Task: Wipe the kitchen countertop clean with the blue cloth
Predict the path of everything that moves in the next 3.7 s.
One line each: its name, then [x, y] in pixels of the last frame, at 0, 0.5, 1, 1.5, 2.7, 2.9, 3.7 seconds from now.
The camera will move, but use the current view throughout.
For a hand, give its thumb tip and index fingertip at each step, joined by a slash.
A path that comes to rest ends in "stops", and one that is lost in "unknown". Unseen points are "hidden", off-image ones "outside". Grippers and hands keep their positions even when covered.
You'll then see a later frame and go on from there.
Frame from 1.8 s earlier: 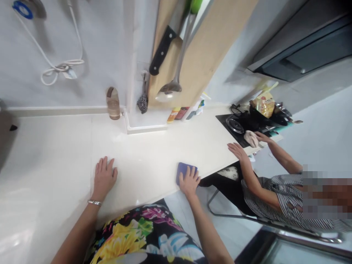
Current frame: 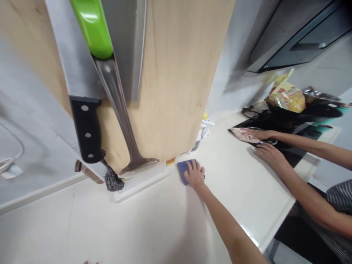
blue cloth: [190, 172] [190, 169] [196, 193] [194, 176] [185, 196] [173, 224] outside
right hand: [187, 170]/[188, 161] [186, 168]/[190, 160] [201, 195]/[203, 185] [185, 179]/[186, 169] [175, 201]/[176, 186] [162, 235]/[163, 213] outside/[172, 263]

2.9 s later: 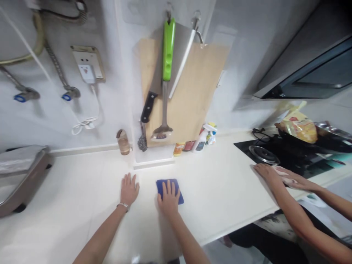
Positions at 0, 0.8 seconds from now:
blue cloth: [169, 191] [167, 221]
left hand: [137, 184]/[135, 176] [93, 238]/[102, 227]
right hand: [160, 195]/[164, 183] [166, 228]/[163, 213]

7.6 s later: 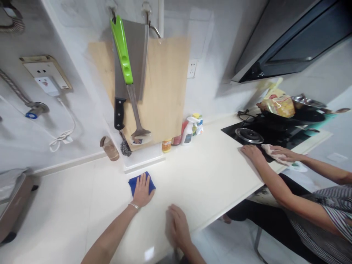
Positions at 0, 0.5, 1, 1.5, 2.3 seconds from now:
blue cloth: [141, 185] [169, 198] [173, 194] [167, 175] [122, 191]
left hand: [153, 190]/[149, 176] [174, 211]/[174, 196] [96, 261]/[84, 255] [98, 263]/[83, 261] outside/[85, 261]
right hand: [175, 222]/[169, 211] [187, 201]/[181, 191] [170, 198]/[163, 188] [161, 177]/[160, 168] [114, 203]/[111, 191]

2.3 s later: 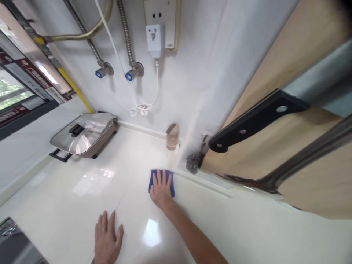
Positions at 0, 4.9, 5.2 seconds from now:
blue cloth: [162, 183] [263, 201] [263, 224]
right hand: [150, 187]/[153, 174] [255, 197]/[259, 187] [255, 222]/[260, 209]

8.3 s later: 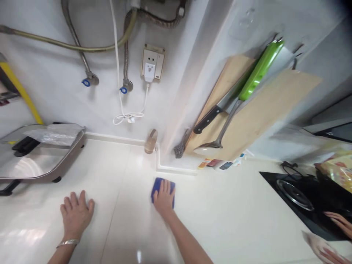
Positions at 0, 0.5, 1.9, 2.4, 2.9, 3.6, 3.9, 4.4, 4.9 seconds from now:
blue cloth: [163, 192] [151, 203] [131, 165] [135, 152] [136, 162] [142, 193] [145, 170] [147, 161] [147, 179]
right hand: [158, 192]/[163, 182] [188, 232]/[190, 219] unknown

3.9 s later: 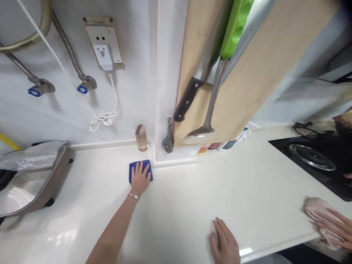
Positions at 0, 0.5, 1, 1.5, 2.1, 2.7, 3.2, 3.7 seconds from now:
blue cloth: [141, 172] [142, 161] [145, 181] [165, 179] [194, 174] [202, 182] [191, 209] [190, 206]
left hand: [149, 174]/[148, 165] [150, 162]/[150, 155] [155, 183]/[152, 172] [178, 182]/[173, 170] [203, 186]/[206, 173] [212, 199]/[215, 183] [167, 213]/[170, 200] [130, 208]/[129, 194]
right hand: [212, 236]/[215, 223] [211, 236]/[214, 224] [211, 236]/[214, 222] [213, 234]/[215, 222] [213, 231]/[216, 218] [215, 232]/[216, 220] [216, 232]/[217, 219] [183, 208]/[181, 194]

